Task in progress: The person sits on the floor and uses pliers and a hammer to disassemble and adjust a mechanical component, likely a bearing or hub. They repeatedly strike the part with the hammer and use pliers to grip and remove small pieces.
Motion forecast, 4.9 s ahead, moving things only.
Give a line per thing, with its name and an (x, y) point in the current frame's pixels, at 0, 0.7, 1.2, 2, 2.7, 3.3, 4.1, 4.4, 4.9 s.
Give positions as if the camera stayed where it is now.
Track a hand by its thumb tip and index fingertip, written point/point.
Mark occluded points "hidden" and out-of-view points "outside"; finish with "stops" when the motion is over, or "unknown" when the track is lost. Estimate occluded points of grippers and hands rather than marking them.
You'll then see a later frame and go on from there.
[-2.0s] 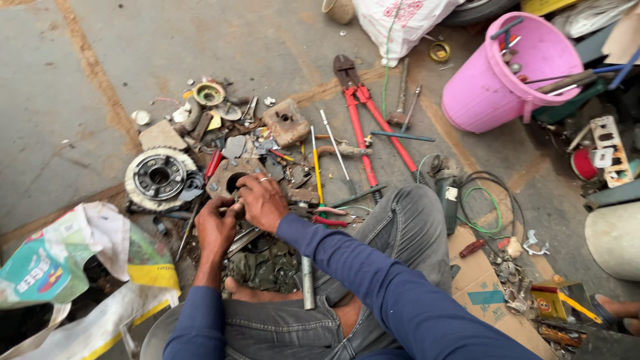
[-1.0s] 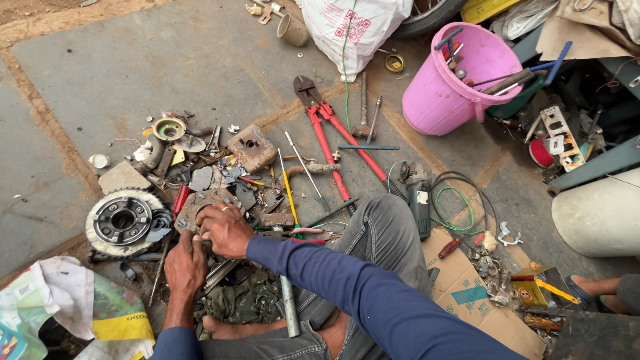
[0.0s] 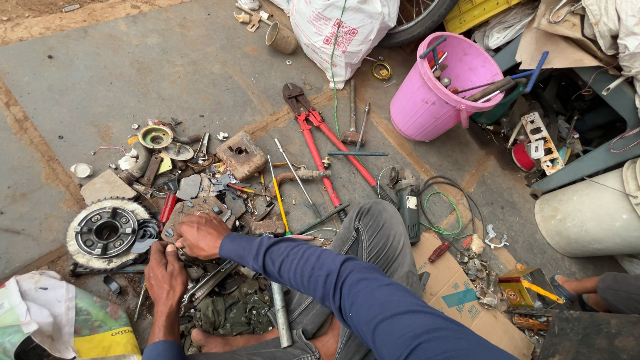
small round metal component: (184, 257) (182, 253) (178, 249) (186, 260) (178, 272) (172, 272) (176, 264) (181, 261) (186, 257)
left hand: (169, 244)/(170, 248) (168, 246)/(177, 255) (167, 241)/(181, 245) (177, 252)/(186, 257) (170, 261)/(177, 263) (163, 265)/(170, 274) (162, 253)/(179, 259) (166, 252)/(177, 259) (170, 252)/(172, 256)
right hand: (179, 243)/(179, 238) (189, 248)/(168, 229) (182, 242)/(174, 235) (187, 251)/(190, 248) (175, 261)/(174, 258) (177, 263)/(170, 253) (173, 256)/(169, 245) (178, 252)/(174, 243) (177, 248)/(195, 242)

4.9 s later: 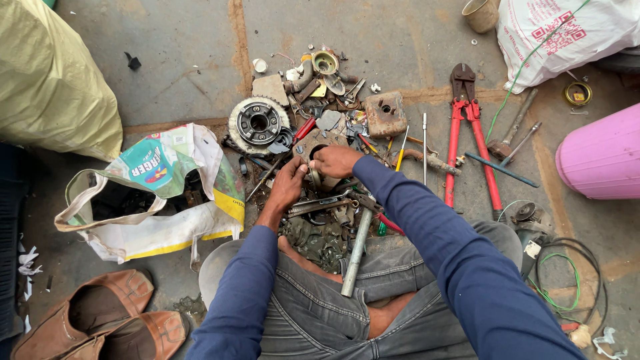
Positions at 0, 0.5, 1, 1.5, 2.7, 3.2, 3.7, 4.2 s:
right hand: (310, 164)/(322, 167) (314, 165)/(326, 174) (315, 165)/(322, 160) (319, 164)/(317, 160) (312, 166)/(310, 161) stops

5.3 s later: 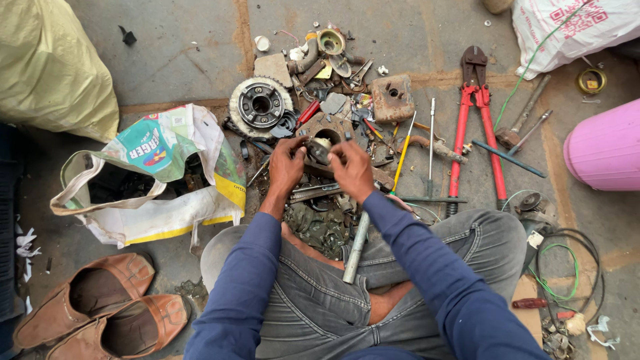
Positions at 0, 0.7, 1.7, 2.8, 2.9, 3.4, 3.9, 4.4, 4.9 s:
small round metal component: (317, 151) (329, 166) (305, 168) (304, 167) (305, 166) stops
left hand: (303, 149)/(305, 140) (335, 179)/(322, 155) (316, 180)/(300, 168) (303, 162)/(296, 163) (303, 162)/(296, 163) (305, 161)/(299, 160) (305, 161)/(299, 160) (305, 160)/(300, 160) (306, 159)/(302, 156)
right hand: (332, 156)/(333, 158) (345, 176)/(345, 174) (318, 168)/(317, 162) (310, 164)/(309, 160) (311, 166)/(311, 160) (313, 166)/(313, 160) (315, 164)/(316, 161) stops

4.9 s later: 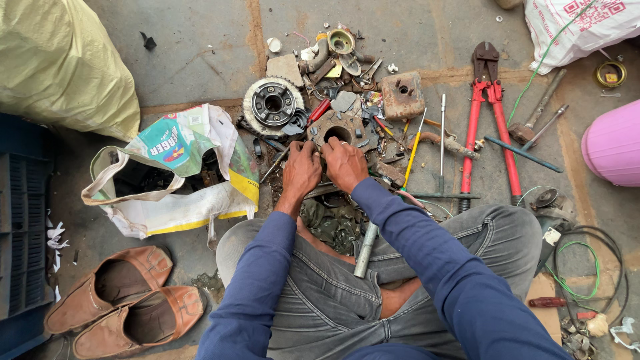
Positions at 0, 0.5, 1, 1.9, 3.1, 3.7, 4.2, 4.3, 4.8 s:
pliers with red and pink handles: (403, 195) (403, 195) (403, 195) (403, 195) (403, 195) (403, 195) (397, 192) (394, 191) (374, 191)
left hand: (317, 153)/(313, 151) (324, 154)/(313, 144) (317, 153)/(315, 147) (324, 151)/(319, 141) (328, 156)/(325, 147) (329, 155)/(327, 144) (336, 165)/(327, 143) (330, 159)/(327, 137) (327, 147)/(325, 143)
right hand: (329, 157)/(329, 153) (330, 154)/(331, 150) (332, 153)/(330, 148) (333, 148)/(334, 145) (330, 152)/(332, 162) (370, 146)/(371, 146) (398, 206)/(403, 188) (396, 205)/(402, 191) (369, 200)/(364, 197)

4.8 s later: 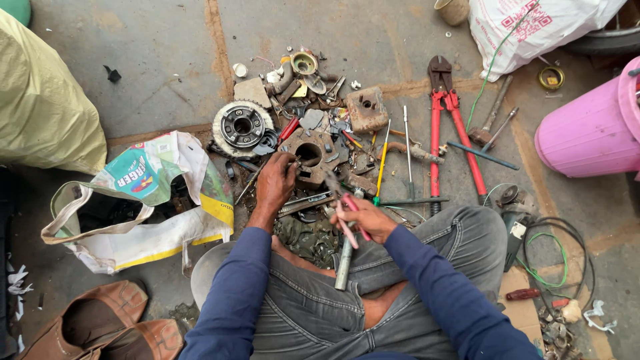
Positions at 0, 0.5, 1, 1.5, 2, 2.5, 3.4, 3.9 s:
small round metal component: (294, 165) (293, 166) (294, 167) (295, 168) (298, 176) (305, 194) (335, 192) (345, 231)
pliers with red and pink handles: (343, 203) (321, 196) (322, 195) (325, 191) (330, 197) (343, 210) (371, 217) (401, 204)
left hand: (295, 164)/(293, 161) (297, 165)/(293, 160) (296, 165)/(295, 161) (297, 165)/(296, 162) (300, 169)/(302, 163) (308, 192)/(309, 183) (340, 199)/(322, 179) (355, 230)/(334, 226)
right hand: (340, 212)/(337, 210) (324, 210)/(316, 199) (318, 209)/(318, 207) (333, 203)/(335, 192) (331, 217)/(332, 209) (349, 228)/(344, 213) (372, 238)/(362, 229) (392, 227)/(386, 217)

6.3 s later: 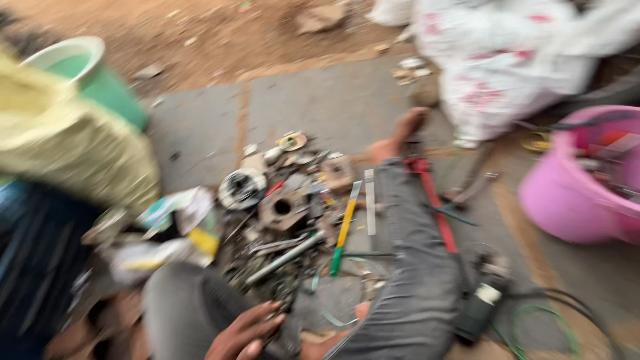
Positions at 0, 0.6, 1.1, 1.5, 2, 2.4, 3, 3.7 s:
small round metal component: hidden hidden hidden hidden (250, 240) (262, 221) (262, 201) (261, 199)
pliers with red and pink handles: (285, 310) (285, 333) (249, 327) (269, 317) (280, 259) (285, 238) (288, 219) (280, 219)
left hand: (260, 337)/(279, 319) (213, 301)/(216, 294) (196, 308)/(200, 307) (215, 290)/(213, 292) (248, 243)/(248, 249) (261, 216)/(259, 225) (262, 199)/(259, 210) (260, 200)/(259, 205)
right hand: (321, 340)/(321, 339) (280, 323)/(284, 325) (254, 335)/(259, 336) (269, 338)/(274, 329) (287, 265)/(288, 257) (286, 249)/(281, 248) (289, 230)/(292, 228) (278, 228)/(277, 229)

